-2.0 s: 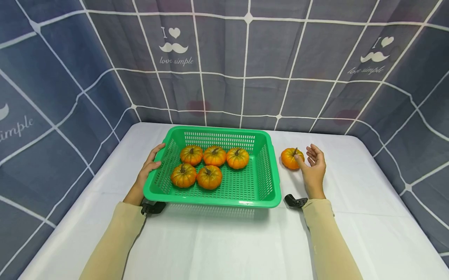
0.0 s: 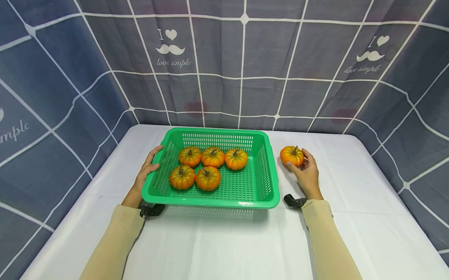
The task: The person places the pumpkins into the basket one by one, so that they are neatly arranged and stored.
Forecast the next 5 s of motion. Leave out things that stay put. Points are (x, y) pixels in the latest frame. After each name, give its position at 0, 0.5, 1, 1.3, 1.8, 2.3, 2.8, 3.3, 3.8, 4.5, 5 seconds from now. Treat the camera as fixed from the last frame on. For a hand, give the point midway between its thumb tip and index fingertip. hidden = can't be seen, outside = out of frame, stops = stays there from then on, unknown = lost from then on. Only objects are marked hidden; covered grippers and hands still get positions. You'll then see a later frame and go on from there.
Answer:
small orange pumpkin: (292, 157) (294, 153) (296, 148) (295, 145) (284, 147) (270, 156) (260, 163) (251, 170) (243, 175) (242, 182) (236, 181)
right hand: (297, 157) (299, 153) (301, 147) (299, 145) (288, 147) (275, 156) (263, 163) (253, 169) (244, 175) (241, 182) (239, 179)

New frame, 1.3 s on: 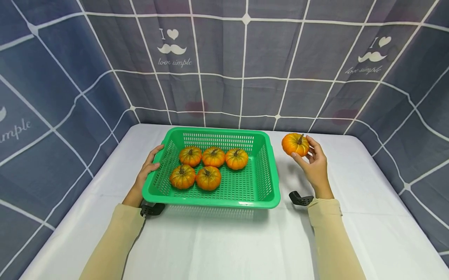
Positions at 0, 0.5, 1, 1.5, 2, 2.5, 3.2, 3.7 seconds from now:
small orange pumpkin: (295, 145) (285, 147) (271, 156) (260, 163) (252, 170) (244, 175) (242, 182) (236, 181)
right hand: (300, 146) (288, 147) (275, 156) (263, 163) (253, 169) (245, 175) (242, 182) (239, 179)

